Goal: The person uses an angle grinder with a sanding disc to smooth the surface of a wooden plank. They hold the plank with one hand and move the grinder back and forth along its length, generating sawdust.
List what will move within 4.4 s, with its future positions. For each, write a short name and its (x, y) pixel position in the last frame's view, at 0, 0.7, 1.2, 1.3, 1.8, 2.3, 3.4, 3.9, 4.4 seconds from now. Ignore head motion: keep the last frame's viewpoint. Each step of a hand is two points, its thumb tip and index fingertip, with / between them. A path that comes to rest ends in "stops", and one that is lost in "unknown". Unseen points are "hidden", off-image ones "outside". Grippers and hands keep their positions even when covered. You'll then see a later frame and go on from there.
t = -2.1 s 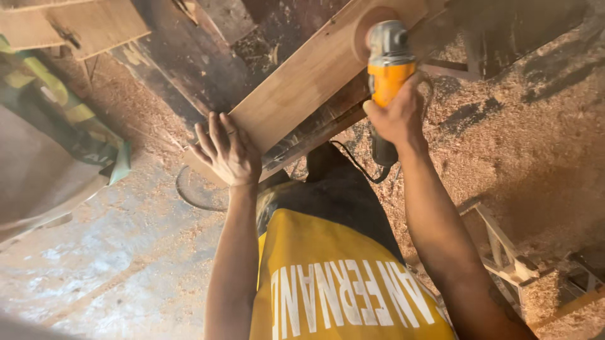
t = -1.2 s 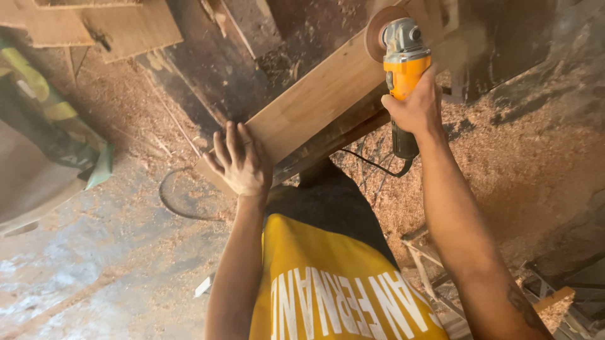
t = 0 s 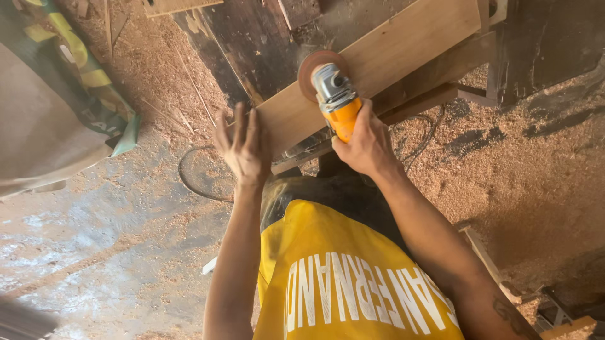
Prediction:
orange angle grinder with sanding disc: (344, 115) (433, 96) (340, 126) (364, 109) (457, 32) (404, 70) (465, 11) (411, 42) (448, 1)
long light wooden plank: (352, 76) (340, 79) (319, 59) (316, 58) (322, 47) (319, 48) (329, 43) (323, 52) (322, 52)
left hand: (259, 125)/(249, 108) (232, 134)/(205, 110) (232, 134)/(220, 116) (230, 134)/(218, 116) (227, 132)/(216, 114) (228, 134)/(217, 116) (226, 133)/(218, 118) (226, 135)/(216, 118) (228, 136)/(221, 123)
right hand: (336, 136)/(359, 101) (406, 111)/(450, 84) (336, 142)/(363, 109) (354, 128)/(385, 94) (435, 56)/(480, 22) (390, 90)/(430, 53) (444, 36)/outside (403, 69)/(440, 21) (429, 33)/outside

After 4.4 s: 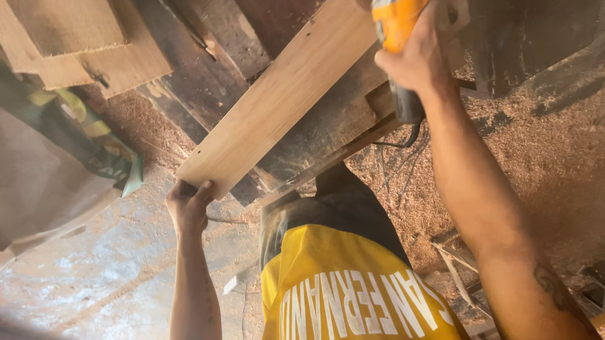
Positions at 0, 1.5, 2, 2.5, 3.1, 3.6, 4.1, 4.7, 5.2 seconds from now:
orange angle grinder with sanding disc: (399, 21) (332, 141) (292, 175) (282, 187) (395, 68) (467, 34) (412, 103) (396, 113) (332, 127)
long light wooden plank: (287, 83) (285, 80) (307, 85) (309, 81) (294, 66) (278, 70) (308, 56) (339, 81) (371, 73)
left hand: (209, 183)/(201, 170) (188, 169)/(203, 162) (151, 153)/(211, 146) (153, 146)/(216, 148) (202, 162)/(199, 150) (180, 162)/(177, 150) (200, 132)/(200, 134) (235, 138)/(227, 130) (279, 149)/(236, 129)
right hand: (386, 54)/(421, 4) (323, 159)/(343, 121) (296, 195)/(298, 159) (293, 201)/(292, 166) (380, 94)/(413, 48) (433, 60)/(479, 23) (385, 126)/(412, 89) (369, 134)/(394, 98) (324, 147)/(342, 109)

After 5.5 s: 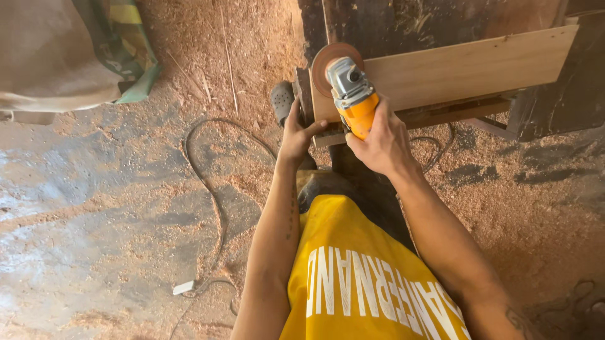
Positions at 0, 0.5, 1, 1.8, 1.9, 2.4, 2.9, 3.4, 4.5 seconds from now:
orange angle grinder with sanding disc: (360, 112) (422, 96) (519, 81) (523, 114) (522, 115) (495, 103) (504, 61) (567, 35) (496, 67)
long light wooden plank: (442, 74) (435, 55) (411, 60) (447, 47) (455, 40) (441, 38) (431, 39) (435, 35) (441, 26)
left hand: (326, 123)/(305, 91) (319, 123)/(299, 96) (318, 143)/(284, 108) (327, 91)/(307, 66) (330, 76)/(308, 48) (374, 93)/(365, 56) (364, 91)/(360, 58) (359, 89)/(355, 58) (358, 79)/(350, 51)
right hand: (351, 133)/(375, 94) (401, 117)/(446, 82) (490, 98)/(533, 71) (491, 125)/(520, 102) (490, 126)/(522, 100) (472, 115)/(515, 89) (486, 81)/(526, 52) (536, 50)/(578, 35) (481, 83)/(519, 59)

